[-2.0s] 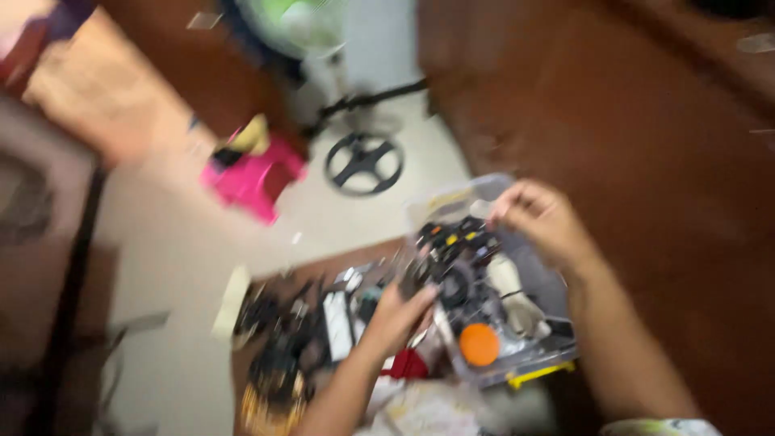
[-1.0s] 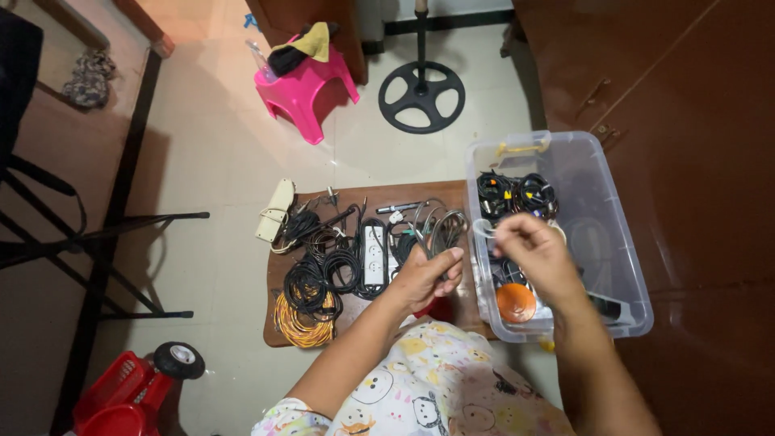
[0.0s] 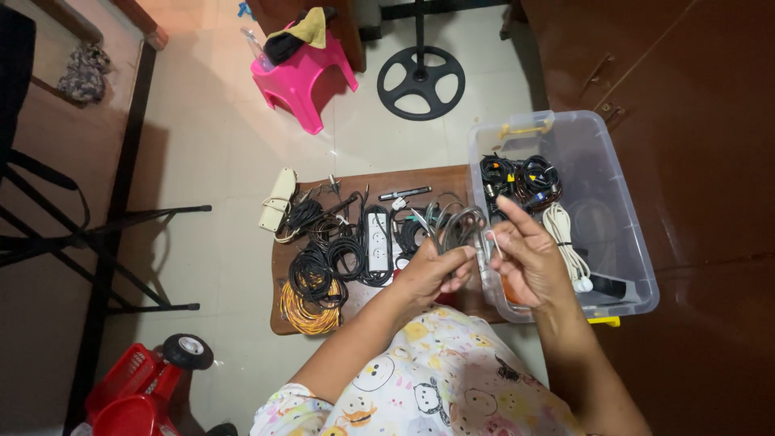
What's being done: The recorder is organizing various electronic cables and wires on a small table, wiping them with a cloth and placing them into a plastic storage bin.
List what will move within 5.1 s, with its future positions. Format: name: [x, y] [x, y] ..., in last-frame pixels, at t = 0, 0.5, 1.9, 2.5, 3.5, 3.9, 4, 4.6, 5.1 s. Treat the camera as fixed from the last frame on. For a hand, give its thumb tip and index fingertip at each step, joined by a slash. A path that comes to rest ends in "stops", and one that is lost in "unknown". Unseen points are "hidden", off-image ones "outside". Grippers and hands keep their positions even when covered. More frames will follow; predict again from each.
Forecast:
coiled gray cable: [460, 235] [461, 245] [457, 243] [445, 243] [469, 234] [468, 243] [469, 245] [446, 232] [450, 252]
thin pale rubber band: [492, 241] [499, 241] [457, 262] [467, 255] [489, 237] [474, 233] [471, 235] [454, 247] [442, 256]
left hand: [472, 251]/[469, 254] [466, 271]/[464, 272] [457, 265]/[456, 246] [454, 255]/[457, 252] [471, 250]/[464, 215] [460, 264]/[466, 230] [459, 265]/[460, 229] [451, 237]/[449, 225] [437, 211]/[441, 217]
right hand: [503, 238]/[499, 210] [512, 252]/[504, 207] [473, 297]/[476, 281] [484, 281]/[499, 275] [482, 242]/[487, 200] [473, 242]/[479, 222] [472, 241]/[478, 225] [448, 261]/[458, 228] [440, 282]/[454, 249]

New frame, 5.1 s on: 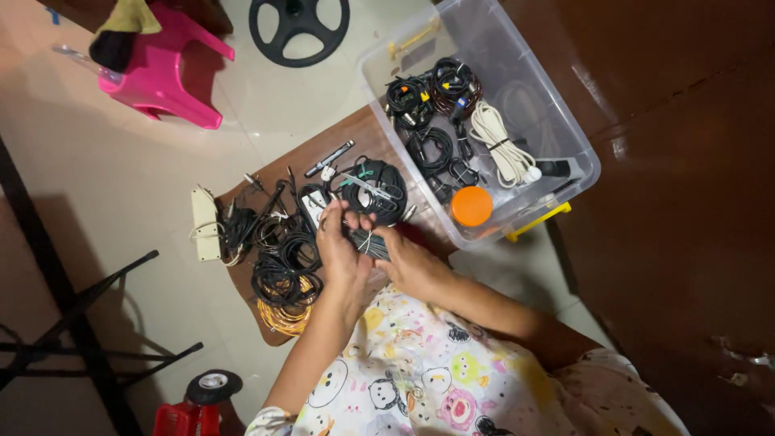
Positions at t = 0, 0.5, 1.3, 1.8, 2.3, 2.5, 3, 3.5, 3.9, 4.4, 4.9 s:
coiled gray cable: [368, 242] [473, 175] [468, 137] [470, 147] [471, 157] hidden hidden hidden hidden hidden hidden
left hand: [339, 202]/[347, 205] [377, 201]/[368, 194] [373, 313]/[359, 312] [370, 323]/[360, 324] [376, 318]/[366, 319] [377, 317]/[367, 320] [378, 312]/[370, 312] [383, 322]/[376, 323] [388, 307]/[382, 306] [382, 376]/[379, 371] [382, 418]/[385, 409]
right hand: [377, 267]/[377, 228] [467, 182]/[474, 170] [464, 154]/[473, 146] [460, 131]/[469, 120] [468, 122]/[473, 109] [471, 124]/[477, 108] [465, 138]/[465, 117] [451, 149]/[456, 130] [472, 163]/[464, 150] [468, 193]/[475, 162] [462, 195]/[463, 160]

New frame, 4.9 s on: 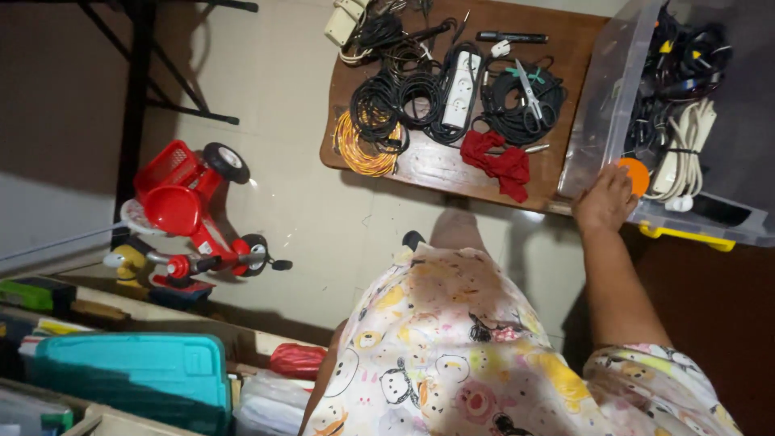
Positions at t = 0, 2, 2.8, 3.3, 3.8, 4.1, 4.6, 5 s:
black rod antenna: hidden [391, 21] outside outside [323, 168] [337, 168] [352, 155] [350, 169]
right hand: [582, 191]/[616, 160] [386, 69]/[385, 50] [391, 36]/[388, 32] [390, 74]/[375, 66] [342, 183]/[342, 177] [344, 197]/[345, 191] [471, 180]/[473, 168] [491, 182]/[495, 171]

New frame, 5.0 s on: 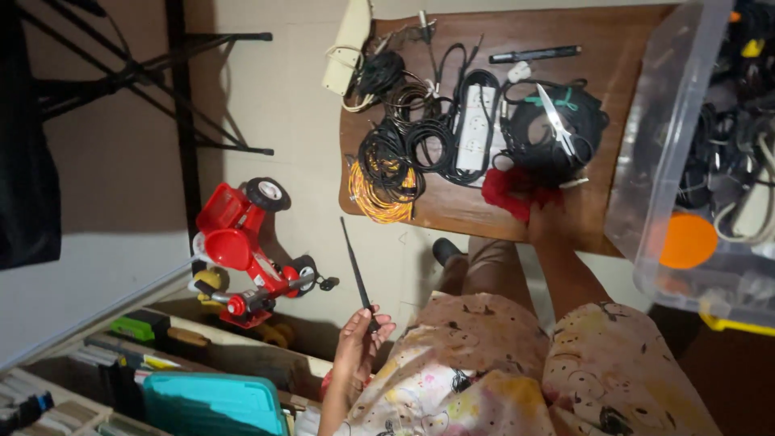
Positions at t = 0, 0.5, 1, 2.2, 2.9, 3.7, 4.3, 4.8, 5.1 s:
black rod antenna: [357, 272] [353, 264] [318, 196] [362, 218] [335, 195] [407, 270] [404, 269] [389, 230] [355, 218]
red cloth: [521, 193] [498, 232] [444, 310] [346, 331] [385, 326] [425, 256] [411, 272] [386, 321] [297, 425]
left hand: [366, 312]/[376, 309] [363, 303]/[374, 300] [347, 277]/[358, 256] [349, 314]/[333, 287] [347, 285]/[356, 273] [378, 337]/[374, 324] [374, 338]/[375, 322] [363, 318]/[365, 300] [365, 316]/[362, 299]
right hand: [533, 214]/[537, 201] [535, 226]/[530, 217] [451, 252]/[442, 231] [355, 265]/[362, 260] [373, 239]/[391, 255] [449, 166]/[437, 167] [457, 170]/[428, 165] [425, 211]/[396, 195] [350, 287]/[340, 286]

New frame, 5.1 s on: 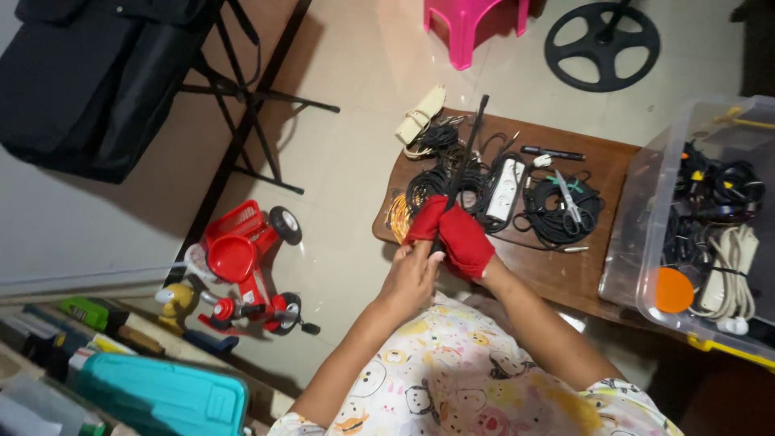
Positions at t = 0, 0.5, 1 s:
black rod antenna: [460, 173] [370, 186] [365, 182]
red cloth: [453, 233] [440, 247] [438, 262]
left hand: [438, 256]/[435, 247] [397, 208]/[407, 208] [393, 213]/[397, 207]
right hand: [453, 211]/[441, 212] [409, 250]/[410, 255] [416, 261]/[413, 250]

